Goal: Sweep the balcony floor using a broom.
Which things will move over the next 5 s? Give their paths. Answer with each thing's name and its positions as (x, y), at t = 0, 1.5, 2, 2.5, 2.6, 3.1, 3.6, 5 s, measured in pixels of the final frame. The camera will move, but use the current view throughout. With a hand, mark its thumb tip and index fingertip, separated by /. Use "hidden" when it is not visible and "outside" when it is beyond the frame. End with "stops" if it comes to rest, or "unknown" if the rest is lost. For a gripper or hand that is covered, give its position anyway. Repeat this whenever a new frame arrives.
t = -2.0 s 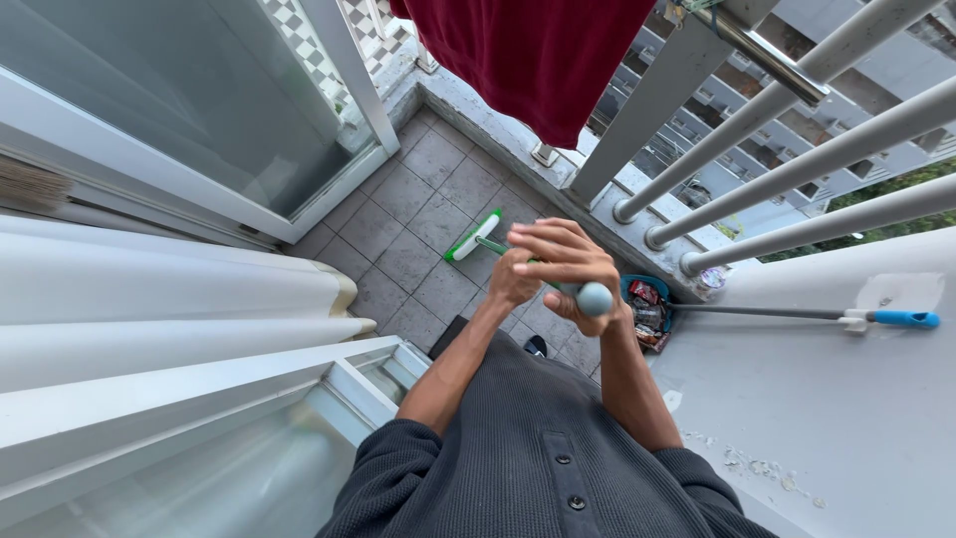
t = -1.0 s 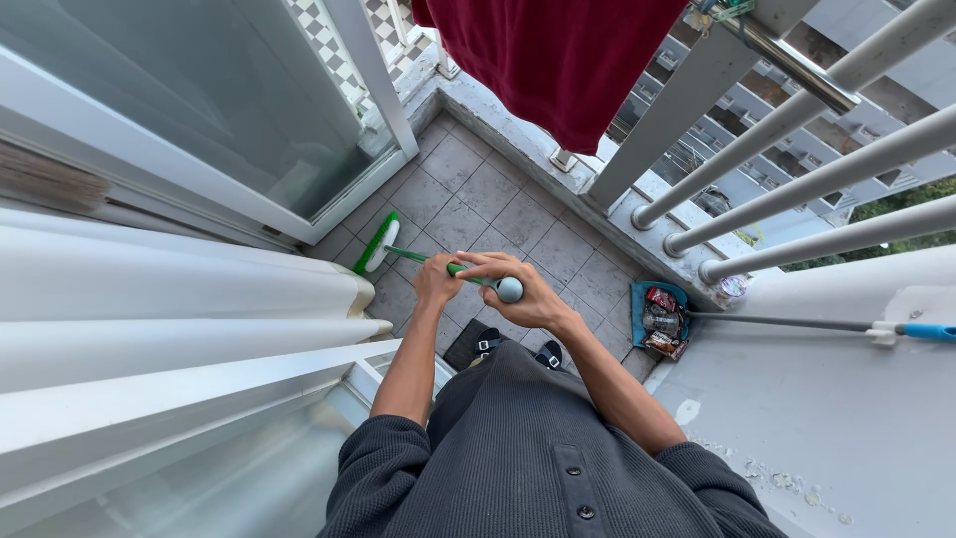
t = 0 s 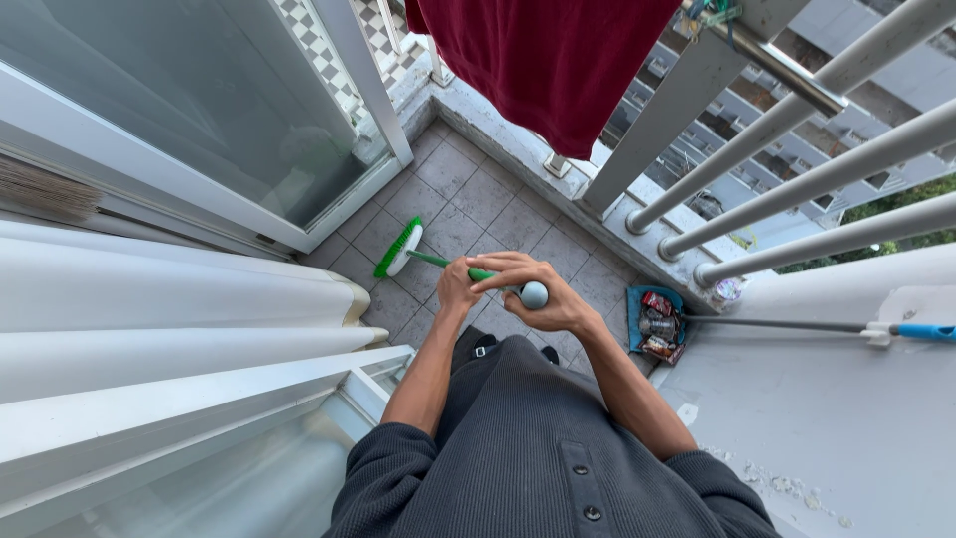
green and white broom: (438, 262) (430, 251) (433, 264) (434, 264) (433, 265) (433, 267) (431, 267) (416, 221)
left hand: (489, 275)/(474, 271) (480, 263)/(482, 253) (482, 271)/(478, 267) (481, 276)/(479, 270) (480, 278)/(478, 270) (481, 281)/(477, 274) (482, 278)/(478, 273) (456, 240)/(453, 230)
right hand: (513, 303)/(480, 294) (508, 296)/(497, 278) (502, 305)/(486, 289) (504, 309)/(486, 292) (501, 311)/(484, 293) (501, 316)/(483, 297) (493, 321)/(478, 293) (466, 281)/(451, 260)

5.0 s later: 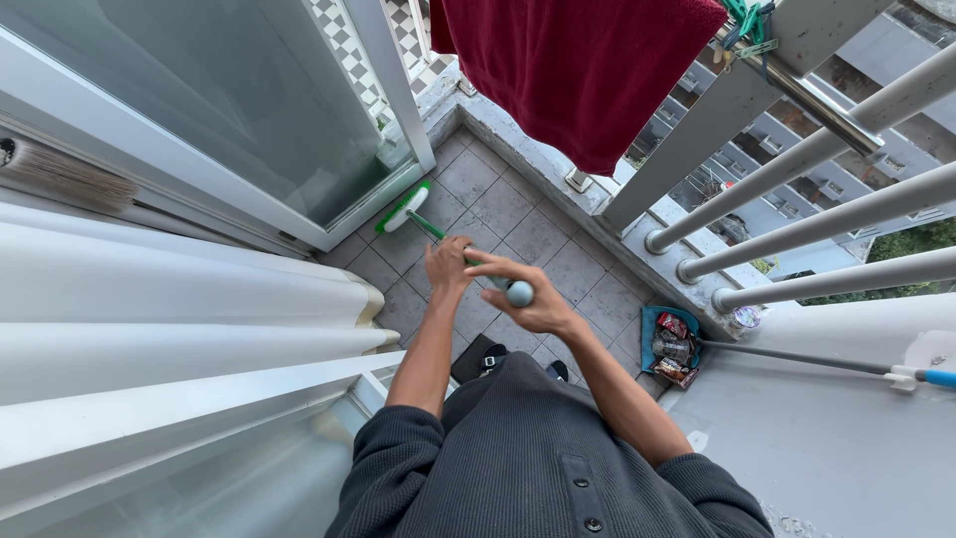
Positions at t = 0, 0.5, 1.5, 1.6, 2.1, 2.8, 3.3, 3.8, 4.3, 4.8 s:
green and white broom: (436, 233) (474, 254) (547, 314) (545, 320) (465, 294) (490, 323) (541, 334) (511, 342) (454, 343) (456, 344)
left hand: (473, 253)/(472, 242) (505, 273)/(494, 270) (570, 325)/(555, 312) (565, 321)/(551, 308) (499, 309)/(479, 282) (514, 329)/(506, 311) (582, 328)/(569, 328) (541, 323)/(541, 320) (482, 333)/(470, 327) (486, 341)/(475, 332)
right hand: (482, 299)/(469, 276) (487, 313)/(478, 303) (584, 402)/(567, 412) (598, 414)/(576, 429) (541, 373)/(522, 372) (566, 390)/(535, 397) (623, 391)/(596, 411) (617, 398)/(586, 412) (526, 407)/(506, 399) (535, 412)/(516, 415)

